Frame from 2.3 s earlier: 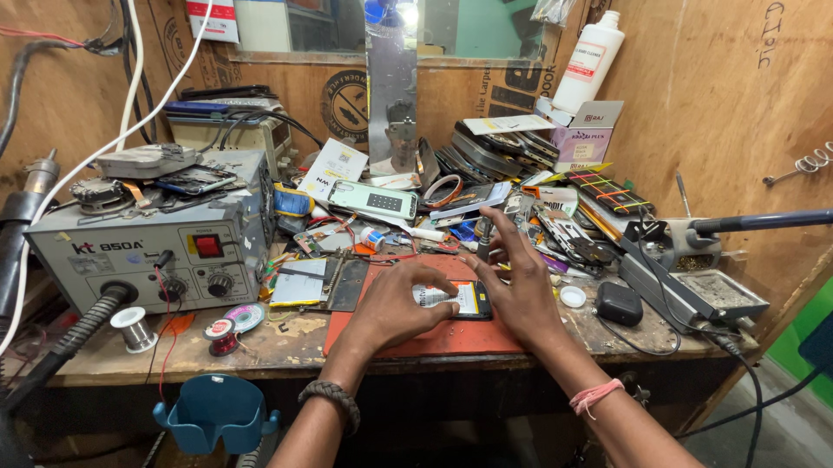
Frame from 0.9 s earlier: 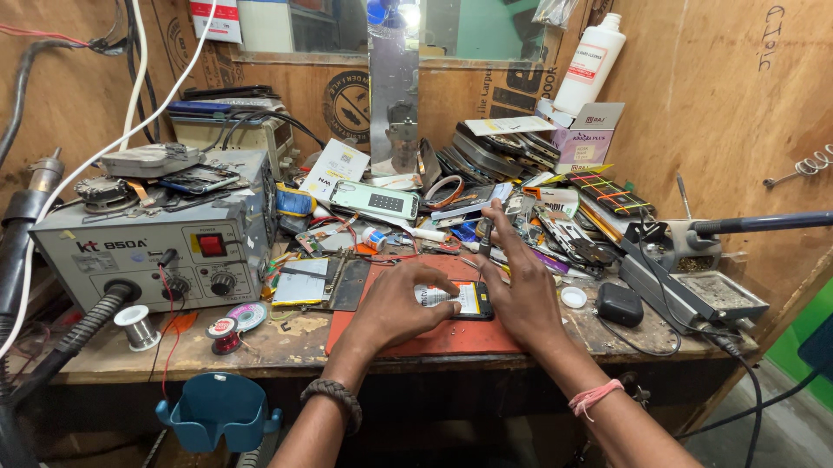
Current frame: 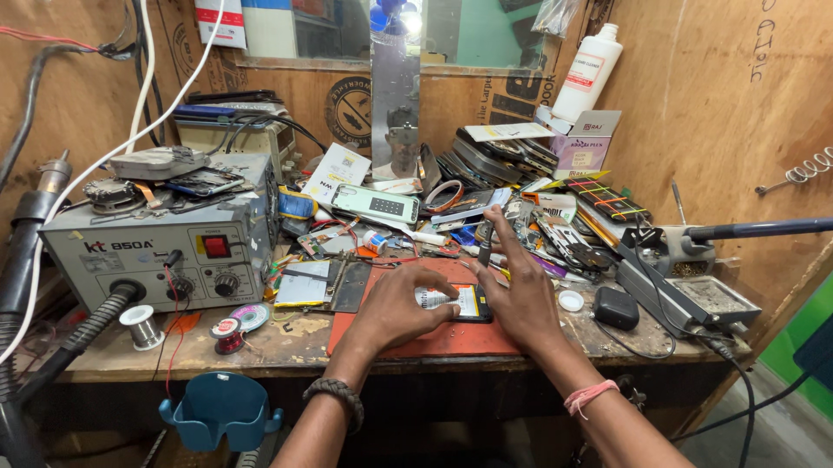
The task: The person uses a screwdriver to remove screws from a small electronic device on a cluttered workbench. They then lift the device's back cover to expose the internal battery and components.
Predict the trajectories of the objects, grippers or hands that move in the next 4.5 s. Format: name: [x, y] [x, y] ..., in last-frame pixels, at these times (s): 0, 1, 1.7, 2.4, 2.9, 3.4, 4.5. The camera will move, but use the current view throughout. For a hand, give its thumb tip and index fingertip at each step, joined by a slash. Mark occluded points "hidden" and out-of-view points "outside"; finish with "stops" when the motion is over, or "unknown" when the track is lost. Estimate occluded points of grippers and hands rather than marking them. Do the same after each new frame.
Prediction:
right hand: [474, 268]/[493, 208] [480, 265]/[489, 209] [491, 264]/[492, 210] [497, 261]/[492, 207] [483, 258]/[492, 206] stops

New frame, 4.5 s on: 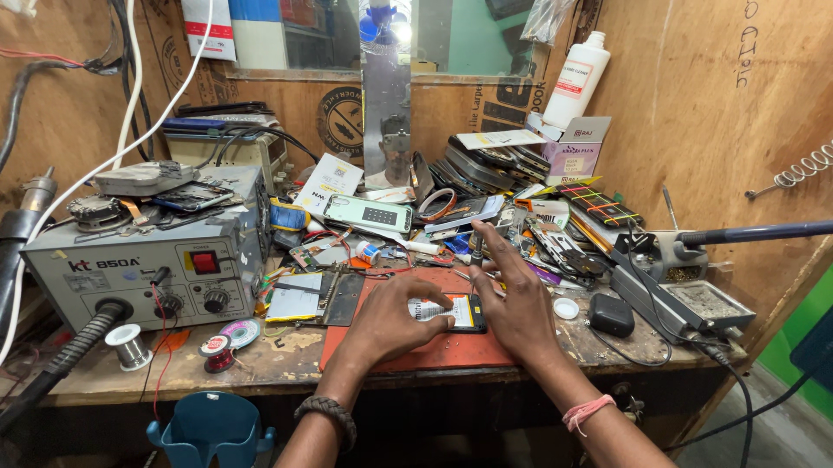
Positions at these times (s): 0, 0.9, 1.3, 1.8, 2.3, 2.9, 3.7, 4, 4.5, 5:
right hand: [474, 273]/[479, 222] [472, 271]/[488, 218] [491, 266]/[485, 212] [481, 264]/[486, 216] [474, 270]/[486, 219] [491, 275]/[489, 214] [489, 261]/[487, 210] [475, 274]/[489, 218] [492, 268]/[493, 212] [475, 273]/[491, 218]

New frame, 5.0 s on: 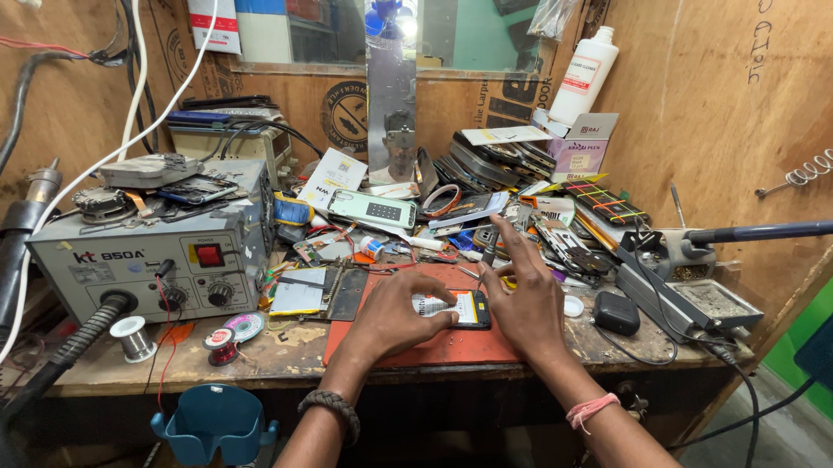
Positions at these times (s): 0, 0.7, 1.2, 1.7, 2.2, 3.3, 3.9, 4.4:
small grey precision screwdriver: [489, 256] [490, 257] [498, 253] [482, 262] [522, 257] [529, 262] [539, 259] [500, 255]
left hand: [453, 318]/[446, 304] [451, 317]/[446, 304] [450, 314]/[446, 301] [449, 312]/[447, 303] [439, 311]/[432, 315] [440, 326]/[424, 326] [447, 315]/[439, 304] [446, 306]/[439, 280]
right hand: [481, 269]/[498, 213] [500, 276]/[504, 210] [488, 270]/[522, 215] [469, 282]/[495, 229] [508, 267]/[549, 225] [515, 270]/[545, 238] [532, 265]/[540, 243] [494, 267]/[510, 254]

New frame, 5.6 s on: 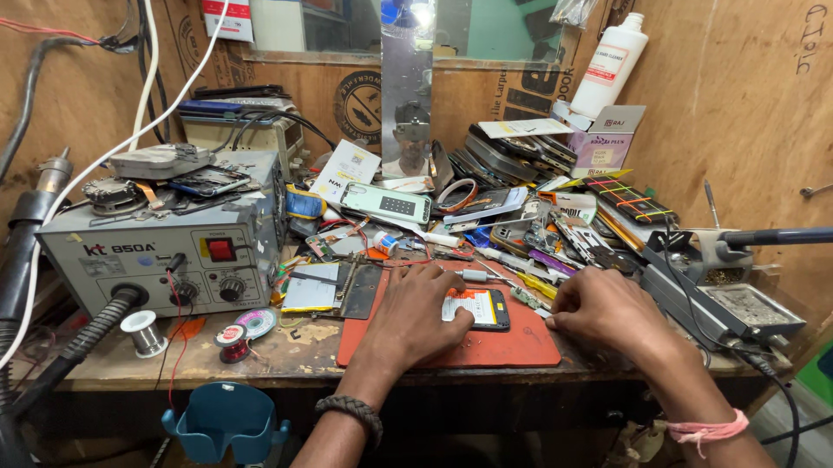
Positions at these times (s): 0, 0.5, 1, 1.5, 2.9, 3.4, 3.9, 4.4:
left hand: [463, 313]/[456, 291] [464, 313]/[462, 289] [465, 313]/[463, 289] [464, 312]/[462, 288] [465, 311]/[461, 288] [462, 304]/[462, 287] [445, 302]/[462, 281] [466, 316]/[469, 310]
right hand: [553, 321]/[560, 312] [519, 309]/[514, 297] [509, 310]/[514, 305] [515, 308]/[509, 303] [511, 302]/[511, 309] [493, 311]/[500, 308] [476, 317]/[487, 316] [492, 326]/[479, 314]

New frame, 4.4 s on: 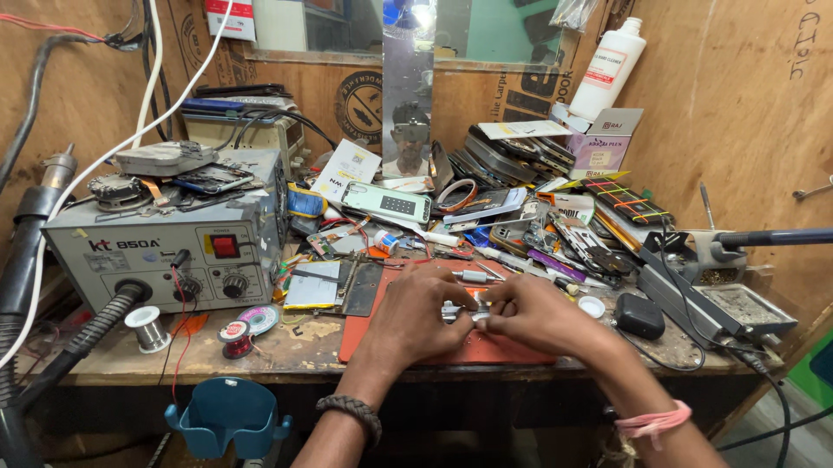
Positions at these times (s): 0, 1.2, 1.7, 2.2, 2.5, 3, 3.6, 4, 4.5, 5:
right hand: [493, 326]/[480, 314] [501, 318]/[504, 310] [494, 291]/[513, 304] [491, 300]/[513, 309] [481, 303]/[511, 302] [498, 296]/[520, 284] [490, 303]/[512, 304] [479, 301]/[511, 295] [493, 298]/[508, 278] [499, 287]/[514, 300]

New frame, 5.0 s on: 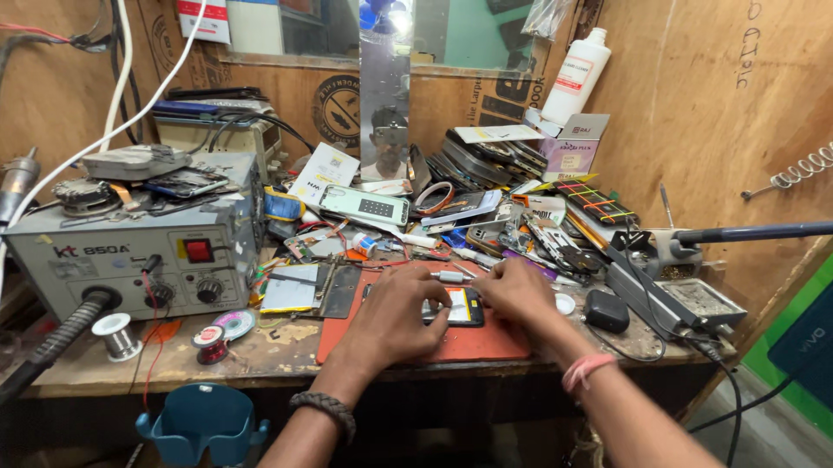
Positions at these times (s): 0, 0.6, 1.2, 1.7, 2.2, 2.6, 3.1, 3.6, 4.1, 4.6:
left hand: [444, 313]/[442, 307] [419, 318]/[427, 308] [453, 297]/[449, 292] [450, 307]/[457, 301] [459, 306]/[468, 298] [444, 313]/[457, 306] [445, 308]/[464, 305] [457, 307]/[444, 308] [452, 309]/[437, 304] [467, 296]/[462, 298]
right hand: [472, 285]/[486, 297] [485, 278]/[482, 287] [488, 276]/[479, 285] [488, 274]/[482, 284] [488, 274]/[483, 284] [488, 273]/[481, 281] [485, 272]/[481, 282] [486, 276]/[484, 284] stops

